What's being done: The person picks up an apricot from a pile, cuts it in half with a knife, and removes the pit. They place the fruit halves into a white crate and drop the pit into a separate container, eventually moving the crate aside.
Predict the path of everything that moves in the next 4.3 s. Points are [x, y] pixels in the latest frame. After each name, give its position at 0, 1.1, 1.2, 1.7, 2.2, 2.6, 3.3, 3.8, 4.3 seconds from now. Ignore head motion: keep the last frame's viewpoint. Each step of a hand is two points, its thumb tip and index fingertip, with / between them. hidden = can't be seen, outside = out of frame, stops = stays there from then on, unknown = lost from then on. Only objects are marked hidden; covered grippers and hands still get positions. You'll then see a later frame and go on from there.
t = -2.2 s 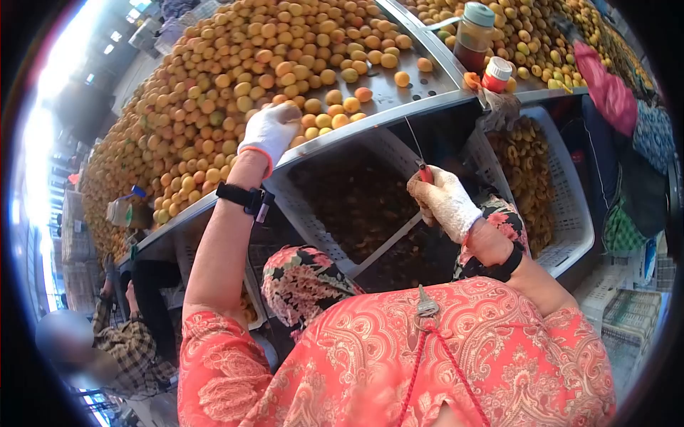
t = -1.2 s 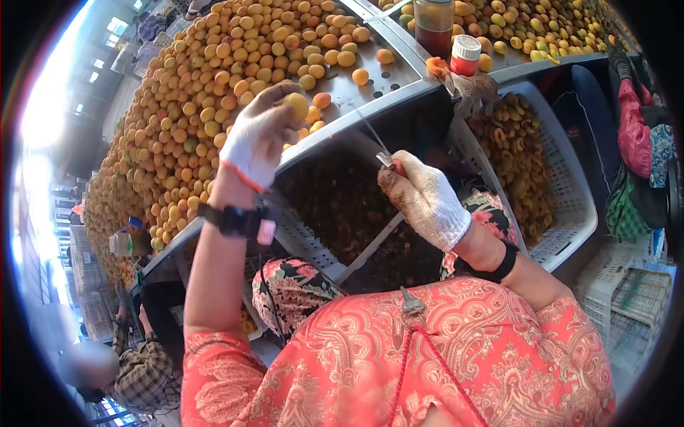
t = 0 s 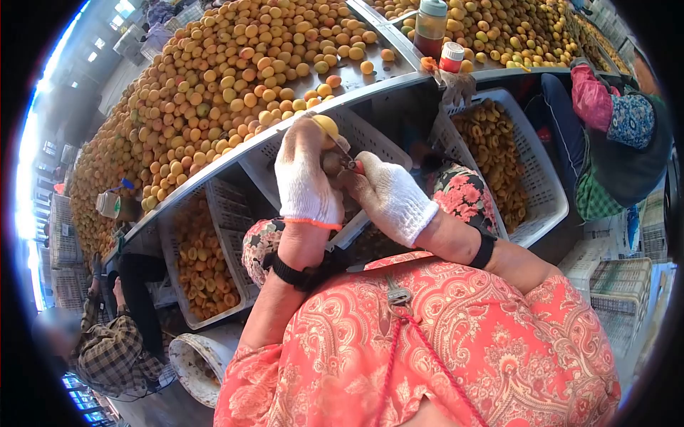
red-handled knife: [352, 164] [360, 152] [360, 155] [390, 117] [381, 117] [370, 107] [373, 113] [364, 137] [383, 127]
yellow apricot: [324, 130] [337, 121] [335, 125] [348, 138] [355, 143] [361, 147] hidden hidden hidden
left hand: [312, 122]/[319, 115] [331, 120]/[341, 120] [327, 121]/[336, 118] [338, 134]/[353, 130] [367, 149]/[372, 129] [357, 139]/[364, 121] [355, 138]/[371, 139] [349, 144]/[383, 149] [359, 139]/[377, 156]
right hand: [345, 178]/[357, 178] [354, 163]/[364, 162] [353, 167]/[362, 166] [378, 131]/[382, 130] [369, 131]/[374, 134] [354, 122]/[359, 121] [359, 124]/[364, 137] [357, 152]/[370, 146] [376, 141]/[390, 136]

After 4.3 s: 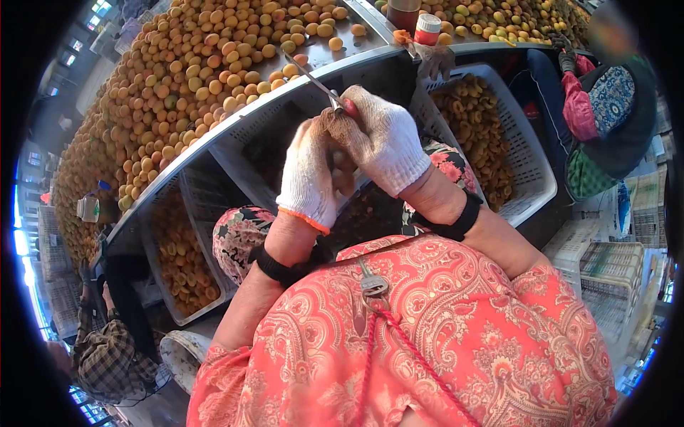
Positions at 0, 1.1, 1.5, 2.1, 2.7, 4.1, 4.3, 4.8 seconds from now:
red-handled knife: [340, 104] [339, 114] [332, 114] [439, 56] [431, 59] [378, 106] [358, 104] [374, 105]
yellow apricot: hidden hidden [305, 144] [322, 169] [338, 177] hidden hidden hidden
left hand: [316, 119]/[337, 136] [316, 141]/[335, 135] [276, 122]/[309, 118] [335, 176]/[336, 133] [357, 177]/[365, 131] [118, 217]/[108, 220] [179, 116]/[178, 109] [302, 59]/[305, 56]
right hand: [332, 120]/[348, 113] [329, 142]/[333, 137] [323, 133]/[323, 116] [385, 36]/[366, 61] [395, 33]/[395, 117] [360, 115]/[360, 119] [344, 114]/[349, 119] [364, 112]/[365, 120]

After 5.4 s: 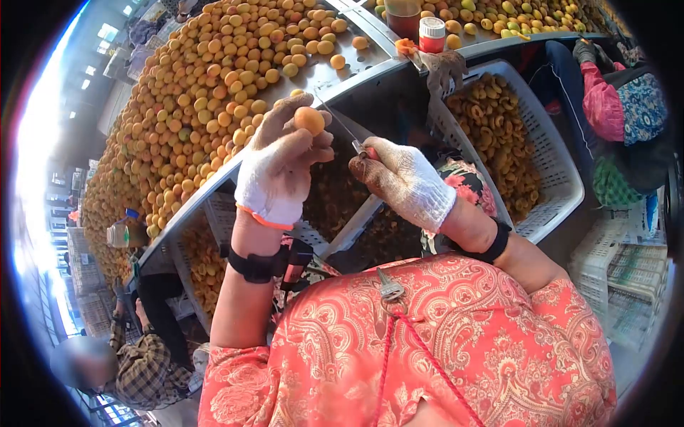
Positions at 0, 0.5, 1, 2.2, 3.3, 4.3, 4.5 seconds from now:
red-handled knife: [363, 151] [337, 201] [338, 205] [322, 202] [307, 156] [293, 160] [323, 142]
reddish-orange apricot: [309, 121] [290, 170] [283, 178] [286, 172] hidden [291, 201] [298, 208]
left hand: [307, 132]/[309, 98] [298, 189]/[291, 150] [294, 199]/[277, 155] [266, 172]/[292, 161] [309, 211]/[296, 183] [259, 182]/[291, 171] [268, 188]/[306, 185]
right hand: [357, 167]/[364, 168] [331, 223]/[346, 223] [330, 224]/[348, 228] [316, 221]/[331, 206] [300, 172]/[303, 171] [278, 179]/[287, 174] [276, 162]/[284, 162]

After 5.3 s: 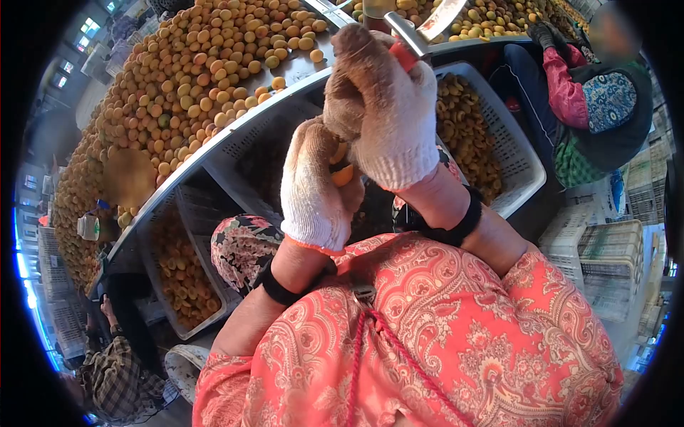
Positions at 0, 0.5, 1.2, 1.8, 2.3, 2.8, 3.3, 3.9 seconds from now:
red-handled knife: [406, 48] [400, 45] [340, 91] [348, 97] [369, 96] [368, 87] [329, 130] [291, 163]
reddish-orange apricot: [341, 165] [350, 153] [180, 220] hidden hidden hidden hidden hidden
orange apricot: hidden hidden hidden hidden hidden [309, 53] [294, 106] [244, 133]
left hand: [315, 126]/[328, 125] [328, 124]/[352, 138] [165, 206]/[169, 204] [156, 110]/[157, 106] [296, 48]/[294, 33] [313, 65]/[315, 48] [305, 112]/[297, 97] [228, 129]/[249, 119]
right hand: [345, 22]/[340, 74] [380, 32]/[383, 69] [318, 91]/[317, 102] [339, 104]/[338, 112] [365, 101]/[363, 106] [365, 93]/[367, 102] [329, 143]/[334, 146] [288, 174]/[299, 176]

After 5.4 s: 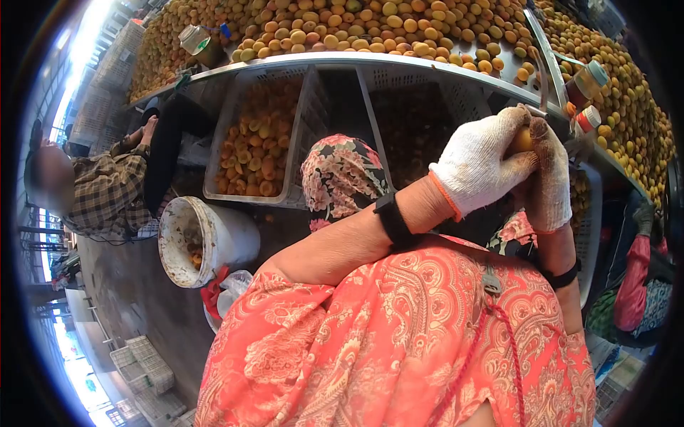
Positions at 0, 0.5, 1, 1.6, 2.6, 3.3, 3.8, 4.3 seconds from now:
red-handled knife: [541, 110] [537, 123] [519, 117] [527, 120] [580, 140] [569, 185] [532, 152] [520, 142]
orange apricot: [522, 140] [474, 116] [497, 152] [498, 142] [503, 153] [494, 143] [496, 136] [480, 134]
left hand: [530, 153]/[527, 117] [464, 97]/[480, 104] [505, 111]/[508, 118] [495, 115]/[500, 138] [512, 151]/[517, 136] [508, 156]/[508, 135] [504, 130]/[508, 130] [481, 114]/[495, 125]
right hand: [539, 113]/[519, 106] [516, 127]/[507, 128] [512, 125]/[506, 126] [515, 125]/[505, 124] [562, 137]/[555, 136] [542, 154]/[537, 151] [537, 130]/[530, 138] [526, 127]/[520, 130]

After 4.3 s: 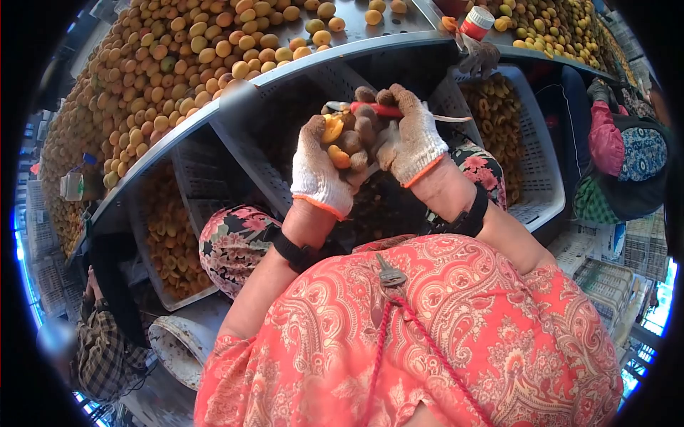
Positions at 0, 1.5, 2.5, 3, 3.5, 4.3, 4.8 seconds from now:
red-handled knife: [393, 111] [386, 143] [386, 142] [399, 154] [389, 161] [388, 174] [383, 178]
white crate of apricot halves: [177, 237] [177, 237] [177, 237] [170, 237] [174, 245] [174, 243] [184, 251]
left hand: [323, 115]/[348, 115] [179, 219]/[165, 207] [210, 270]/[198, 260] [226, 283]/[215, 280] [200, 305]/[192, 300] [189, 286]/[192, 280] [219, 293]/[221, 293]
right hand: [393, 86]/[384, 98] [369, 134]/[369, 140] [368, 129]/[369, 142] [381, 136]/[379, 152] [373, 141]/[369, 157] [366, 156]/[368, 170] [358, 159]/[355, 177]

